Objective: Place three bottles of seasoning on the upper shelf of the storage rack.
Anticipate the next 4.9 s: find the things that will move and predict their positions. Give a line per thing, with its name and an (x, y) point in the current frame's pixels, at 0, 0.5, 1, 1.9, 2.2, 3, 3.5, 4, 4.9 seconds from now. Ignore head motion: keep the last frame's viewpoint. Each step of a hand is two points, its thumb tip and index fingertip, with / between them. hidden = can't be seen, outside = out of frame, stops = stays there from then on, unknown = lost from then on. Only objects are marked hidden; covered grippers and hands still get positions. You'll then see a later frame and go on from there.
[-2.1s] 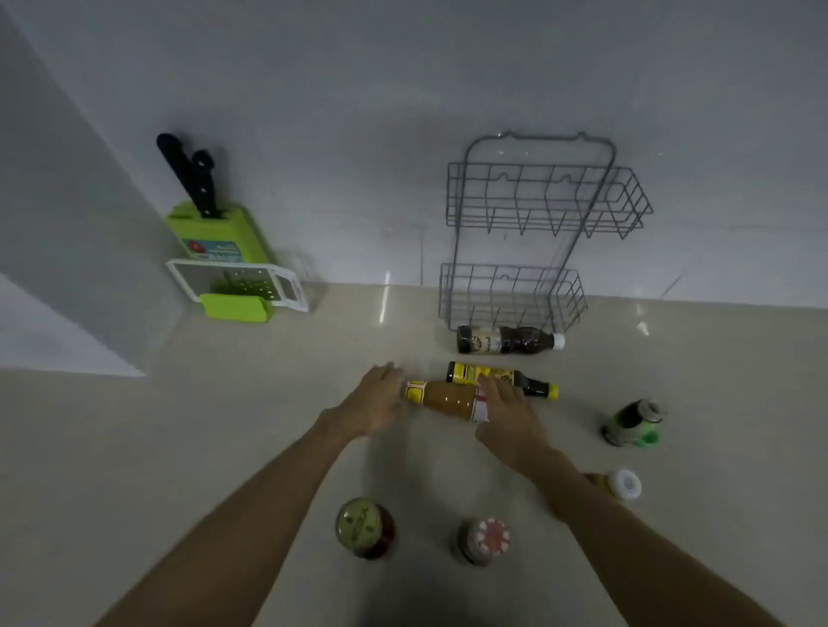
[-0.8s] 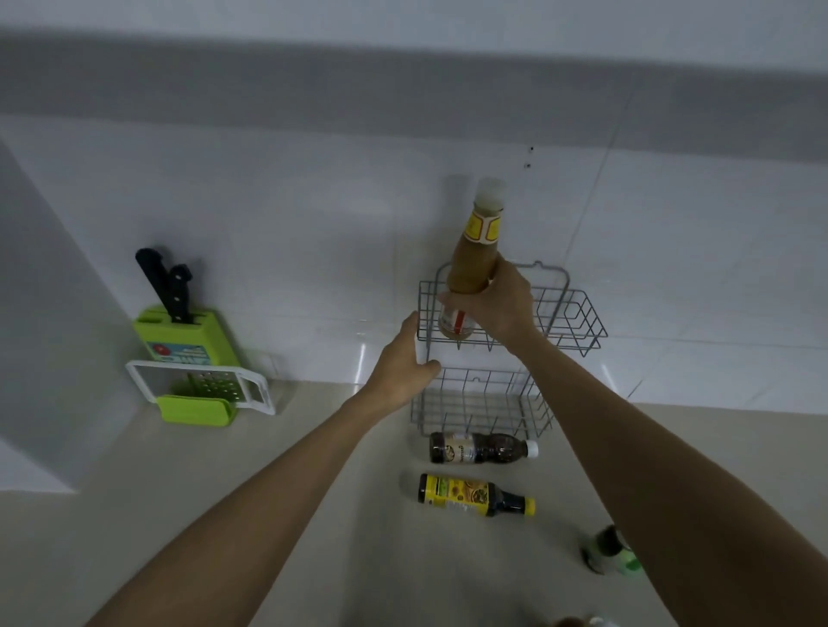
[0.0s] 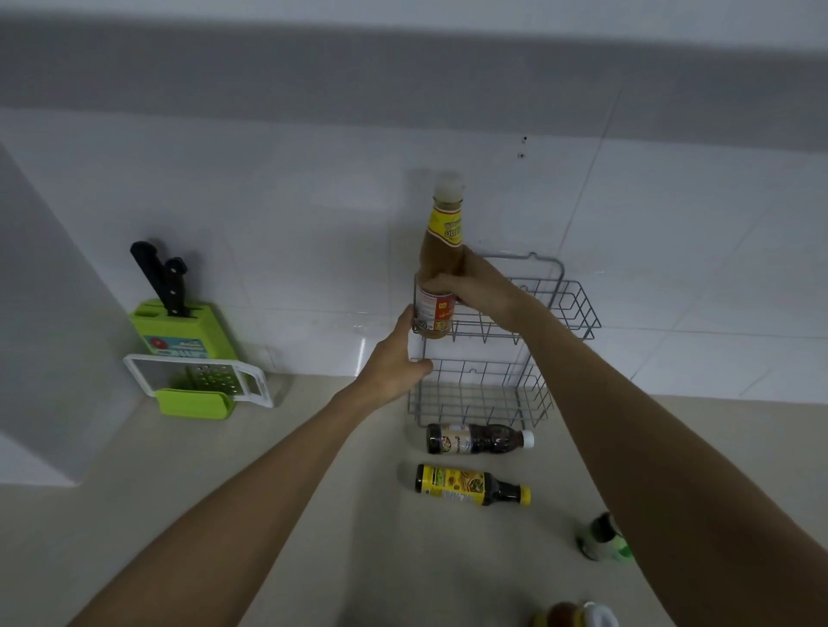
dark sauce bottle with white cap: (477, 440) (477, 440) (471, 443) (528, 279) (484, 274) stops
yellow-label Maggi bottle: (470, 485) (470, 485) (470, 485) (470, 485) (470, 485) (460, 480) (501, 375) (560, 265) (518, 290)
left hand: (431, 363)/(411, 304) (423, 369)/(399, 309) (411, 447)/(418, 409) (473, 362)/(443, 291) (453, 342)/(422, 272) (420, 467)/(420, 427) (448, 415)/(445, 372) (475, 320)/(414, 262) outside/(294, 611)
right hand: (417, 288)/(430, 265) (450, 286)/(469, 272) (493, 460)/(491, 427) (510, 286)/(537, 256) (474, 278)/(488, 249) (488, 480)/(470, 456) (500, 374)/(522, 364) (546, 283)/(570, 241) outside

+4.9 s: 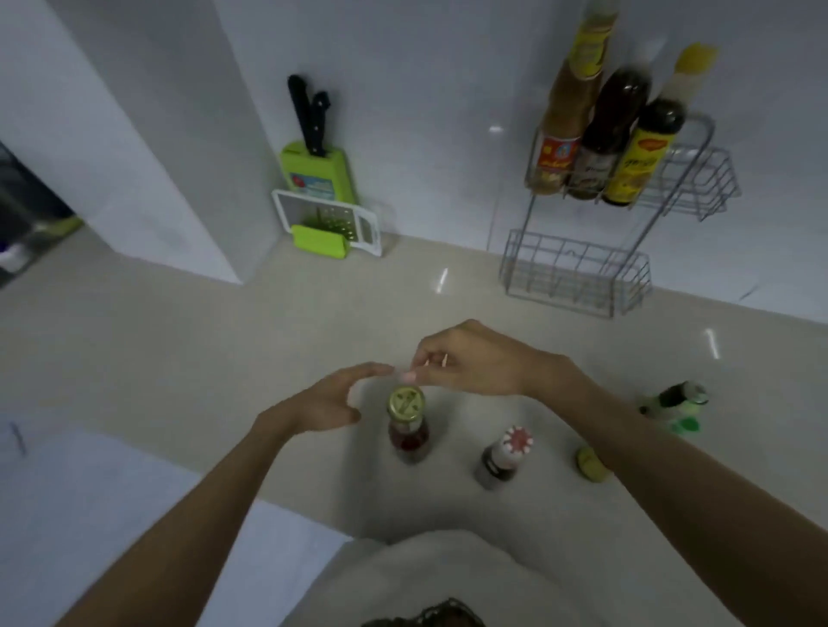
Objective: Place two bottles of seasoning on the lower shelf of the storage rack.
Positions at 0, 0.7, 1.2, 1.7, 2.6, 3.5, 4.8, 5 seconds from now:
red sauce bottle with gold cap: (409, 424) (411, 415) (434, 371) (463, 330) (548, 236) (523, 246) stops
dark sauce bottle with red-and-white cap: (502, 459) (502, 459) (502, 459) (502, 459) (502, 459) (502, 459) (468, 457) (495, 410)
left hand: (353, 416)/(394, 374) (416, 441)/(430, 426) (465, 374)/(458, 368) (491, 324)/(481, 302) (512, 286)/(500, 248) (481, 349)/(503, 312) (484, 467)/(488, 455) (510, 428)/(502, 417)
right hand: (405, 378)/(417, 372) (429, 375)/(408, 347) (442, 290)/(461, 275) (473, 252)/(490, 272) (531, 242)/(553, 227) (527, 281)/(525, 273) (499, 389)/(513, 373) (539, 337)/(545, 347)

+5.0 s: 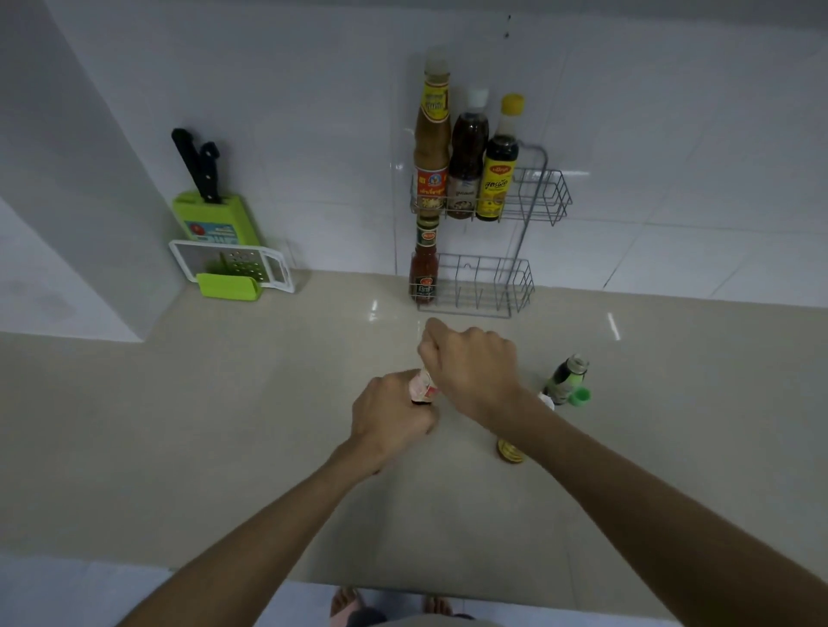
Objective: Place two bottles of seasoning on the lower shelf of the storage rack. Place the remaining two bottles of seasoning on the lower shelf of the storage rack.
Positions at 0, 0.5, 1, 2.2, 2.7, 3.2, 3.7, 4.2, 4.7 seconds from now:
dark sauce bottle with red-and-white cap: (408, 407) (438, 305) (471, 249) (452, 265) stops
orange chili sauce bottle with yellow label: (517, 442) (517, 442) (517, 442) (517, 442) (529, 424) (529, 434) (512, 426) (502, 398) (506, 302)
white bottle cap: (552, 439) (552, 439) (552, 439) (549, 442) (550, 373) (557, 364) (560, 379) (547, 347) (539, 271)
left hand: (424, 422)/(416, 413) (447, 362)/(432, 329) (439, 298)/(398, 248) (512, 455)/(522, 407) (550, 446)/(542, 425) (542, 466)/(550, 447) (522, 458)/(519, 434) (523, 419)/(508, 388) (488, 367)/(474, 315)
right hand: (431, 334)/(439, 342) (418, 269)/(446, 281) (454, 252)/(466, 248) (552, 451)/(538, 426) (560, 371)/(559, 369) (571, 360)/(555, 348) (560, 373)/(563, 380) (524, 330)/(539, 359) (493, 294)/(506, 290)

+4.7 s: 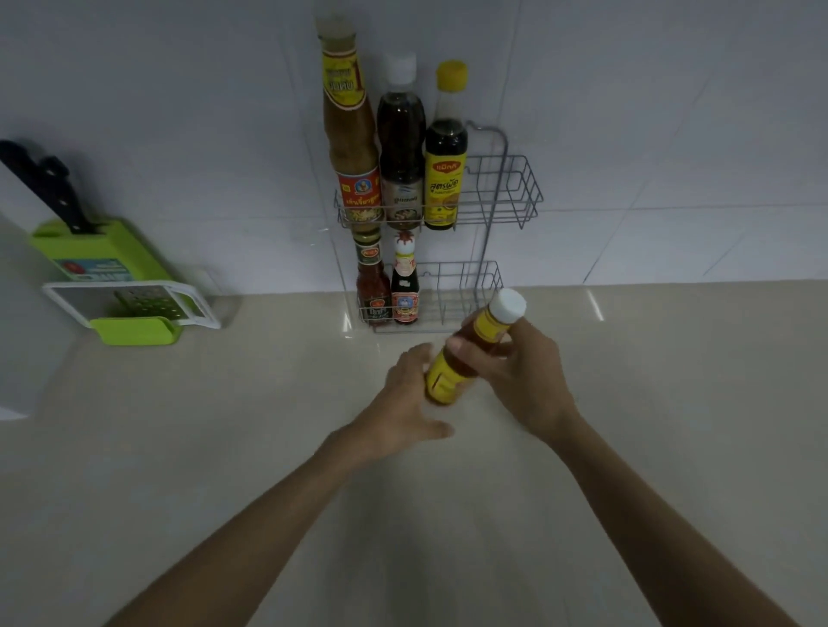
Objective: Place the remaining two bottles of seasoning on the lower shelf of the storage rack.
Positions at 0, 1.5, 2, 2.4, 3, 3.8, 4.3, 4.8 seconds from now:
orange chili sauce bottle with yellow label: (468, 352) (435, 282) stops
small dark bottle with green label: hidden (549, 409) (535, 408) (517, 421) (500, 418) (495, 375) (463, 282) (462, 295)
white bottle cap: (508, 305) (438, 246) stops
green bottle cap: hidden (573, 418) (567, 387) (555, 401) (534, 371) (512, 339) (471, 260) (467, 272)
left hand: (456, 424)/(435, 352) (557, 437)/(550, 391) (552, 430)/(549, 398) (538, 450)/(534, 414) (485, 421)/(482, 391) (484, 430)/(454, 363) (407, 320)/(351, 274) (397, 339)/(361, 295)
right hand: (450, 344)/(469, 331) (574, 435)/(569, 413) (574, 399)/(549, 373) (547, 417)/(533, 364) (545, 391)/(552, 431) (483, 356)/(500, 346) (450, 276)/(466, 269) (462, 344)/(485, 290)

